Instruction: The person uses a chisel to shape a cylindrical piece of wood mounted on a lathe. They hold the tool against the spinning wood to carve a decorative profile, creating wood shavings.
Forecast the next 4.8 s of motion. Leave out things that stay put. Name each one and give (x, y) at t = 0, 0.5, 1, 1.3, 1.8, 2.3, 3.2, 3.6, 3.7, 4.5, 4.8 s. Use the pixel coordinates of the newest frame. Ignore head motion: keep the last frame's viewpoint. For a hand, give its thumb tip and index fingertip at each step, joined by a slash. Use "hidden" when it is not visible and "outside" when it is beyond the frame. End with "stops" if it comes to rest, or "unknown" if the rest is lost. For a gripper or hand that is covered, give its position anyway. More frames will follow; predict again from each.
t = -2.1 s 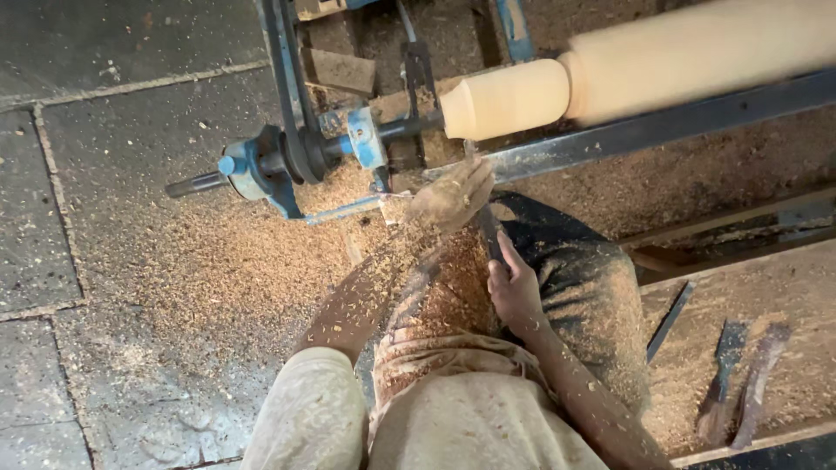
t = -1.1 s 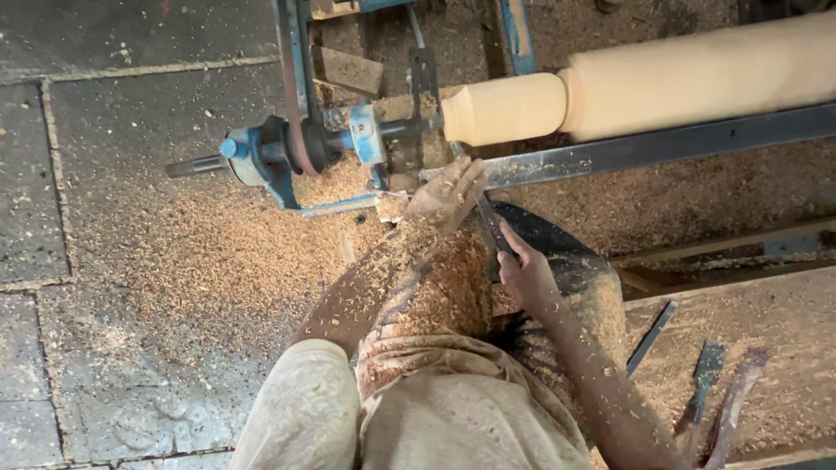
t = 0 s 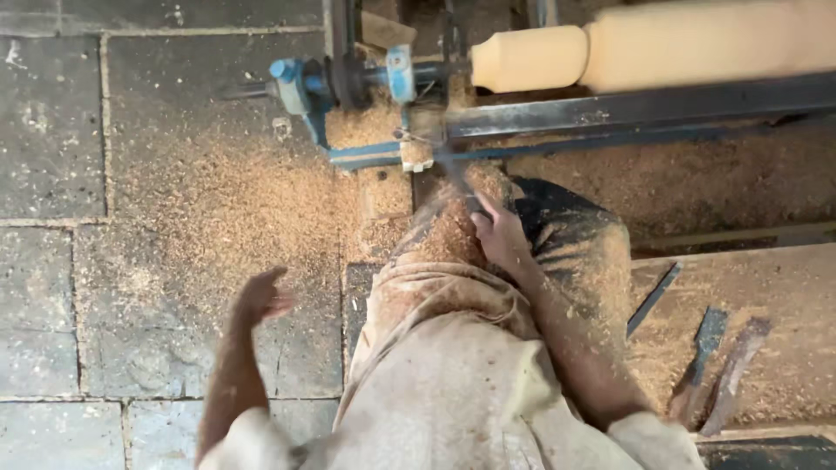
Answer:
long dark steel turning chisel: (464, 189) (517, 231) (513, 186) (513, 185) (517, 180) (507, 186) (508, 185) (520, 185) (521, 184) stops
left hand: (279, 287)/(279, 276) (513, 247)/(511, 194) (490, 182)/(512, 149) (496, 161)/(518, 141) (503, 155)/(523, 135) (507, 161)/(527, 143) (498, 161)/(518, 143) (500, 159)/(519, 138) stops
right hand: (477, 221)/(480, 197) (535, 248)/(537, 220) (515, 237)/(508, 240) (518, 229)/(511, 231) (520, 220)/(521, 198) (505, 225)/(512, 203) (506, 227)/(512, 206) (522, 226)/(526, 202) (525, 223)/(528, 197) (537, 220)/(540, 193) (537, 215)/(541, 187)

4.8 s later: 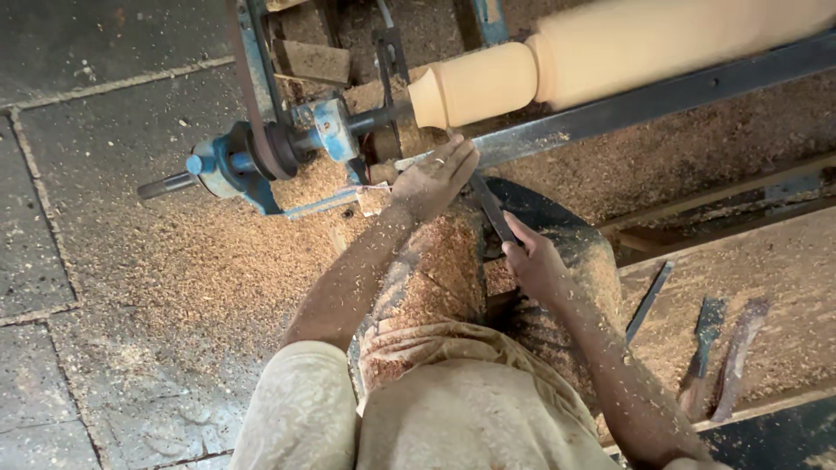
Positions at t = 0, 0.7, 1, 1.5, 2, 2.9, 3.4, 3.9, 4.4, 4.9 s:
left hand: (454, 181)/(474, 152) (458, 183)/(473, 155) (469, 173)/(490, 150) stops
right hand: (504, 244)/(505, 209) (504, 245)/(504, 217) (499, 242)/(501, 212) (501, 246)/(502, 215) (504, 242)/(505, 209) (508, 239)/(509, 206) (498, 244)/(497, 218) (508, 243)/(507, 214) (499, 246)/(498, 215) (522, 238)/(515, 203)

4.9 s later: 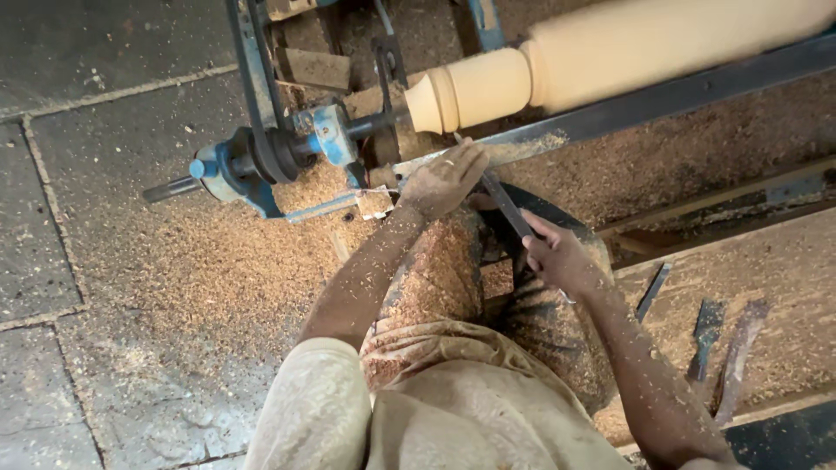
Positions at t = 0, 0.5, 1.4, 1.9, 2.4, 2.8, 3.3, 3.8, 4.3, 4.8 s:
long dark steel turning chisel: (503, 201) (483, 207) (489, 207) (483, 206) (490, 201) (491, 202) (475, 205) (492, 205) (503, 195) (487, 199)
left hand: (467, 182)/(483, 156) (466, 181)/(481, 157) (466, 183)/(484, 159) (471, 183)/(486, 160) (481, 167)/(476, 144) (468, 171)/(472, 144) (471, 175)/(479, 153) (462, 174)/(490, 155) (460, 170)/(485, 150) (457, 165)/(484, 140)
right hand: (524, 242)/(516, 207) (490, 251)/(490, 223) (500, 246)/(501, 216) (484, 254)/(488, 228) (505, 238)/(506, 208) (504, 239)/(500, 210) (477, 250)/(482, 221) (498, 246)/(500, 215) (524, 234)/(520, 203) (493, 234)/(491, 205)

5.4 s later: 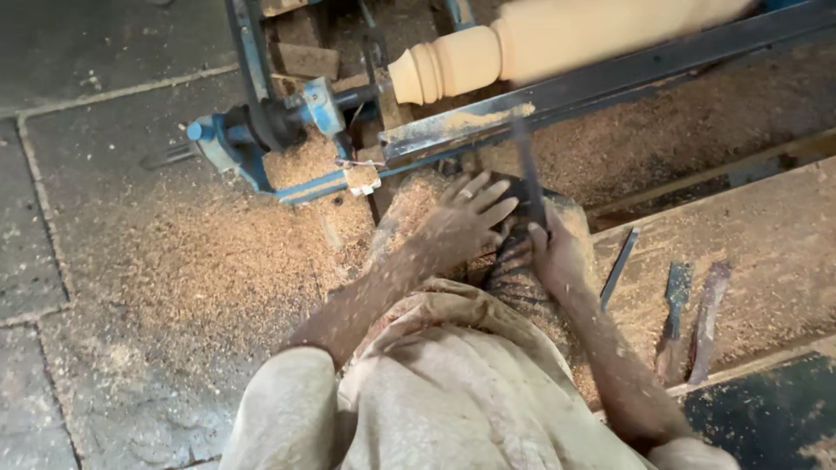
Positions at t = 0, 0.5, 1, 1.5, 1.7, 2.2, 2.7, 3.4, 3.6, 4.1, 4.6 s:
long dark steel turning chisel: (529, 176) (472, 215) (494, 184) (498, 180) (500, 175) (499, 178) (505, 172) (489, 173) (492, 173) (503, 162) (507, 162)
left hand: (498, 240)/(506, 204) (456, 220)/(452, 226) (474, 161)/(506, 143) (463, 171)/(497, 155) (477, 161)/(502, 144) (464, 174)/(492, 154) (481, 171)/(490, 143) (459, 168)/(465, 140) (468, 181)/(491, 155) (415, 152)/(464, 108) (459, 126)/(484, 118)
right hand: (537, 229)/(538, 202) (482, 241)/(488, 222) (497, 220)/(485, 232) (508, 212)/(513, 188) (513, 208)/(515, 183) (519, 203)/(516, 180) (522, 200)/(517, 175) (490, 212)/(495, 191) (503, 206)/(505, 182) (514, 198)/(511, 176) (523, 178)/(518, 150)

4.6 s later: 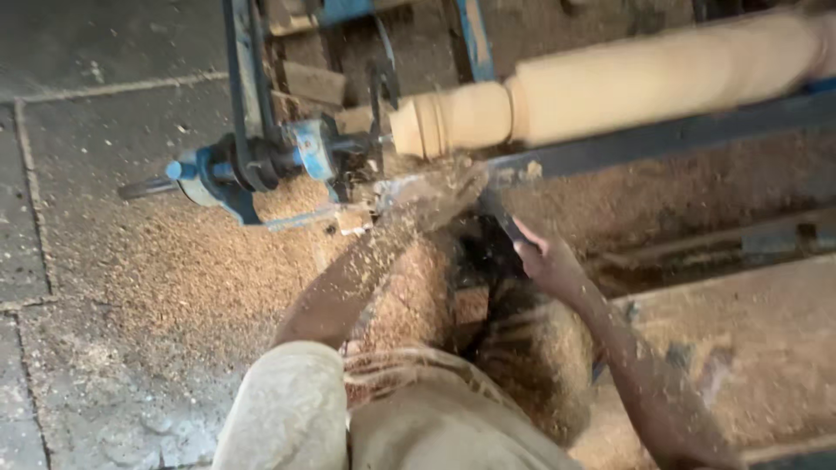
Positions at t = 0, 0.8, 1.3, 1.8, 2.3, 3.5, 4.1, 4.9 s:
long dark steel turning chisel: (500, 217) (481, 230) (491, 229) (500, 224) (506, 218) (486, 231) (496, 224) (499, 216)
left hand: (454, 169)/(478, 168) (468, 206)/(495, 188) (428, 202)/(465, 174) (438, 216)/(466, 168) (426, 216)/(468, 169) (426, 190)/(470, 171) (434, 196)/(469, 168) (451, 214)/(472, 180)
right hand: (515, 239)/(512, 208) (478, 269)/(487, 244) (501, 267)/(505, 240) (516, 255)/(512, 227) (521, 244)/(517, 216) (489, 266)/(495, 240) (507, 255)/(507, 229) (515, 244)/(512, 218)

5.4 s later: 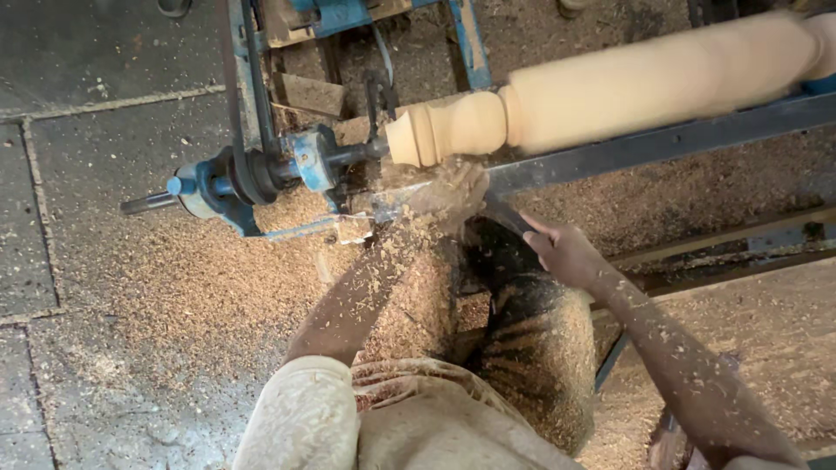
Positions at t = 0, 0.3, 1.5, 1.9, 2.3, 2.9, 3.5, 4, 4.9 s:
long dark steel turning chisel: (507, 215) (511, 208) (496, 237) (502, 233) (503, 229) (507, 223) (511, 217) (518, 205) (498, 238)
left hand: (458, 213)/(477, 186) (465, 210)/(482, 186) (472, 208)/(495, 187) (472, 205)/(492, 184) (473, 203)/(492, 180) (474, 200)/(490, 175) (477, 199)/(489, 174) (480, 199)/(489, 172) (481, 209)/(500, 189)
right hand: (527, 238)/(522, 214) (537, 229)/(530, 210) (502, 276)/(505, 245) (514, 269)/(516, 240) (520, 263)/(519, 231) (529, 251)/(526, 221) (536, 241)/(533, 214) (539, 225)/(533, 200) (499, 280)/(507, 253)

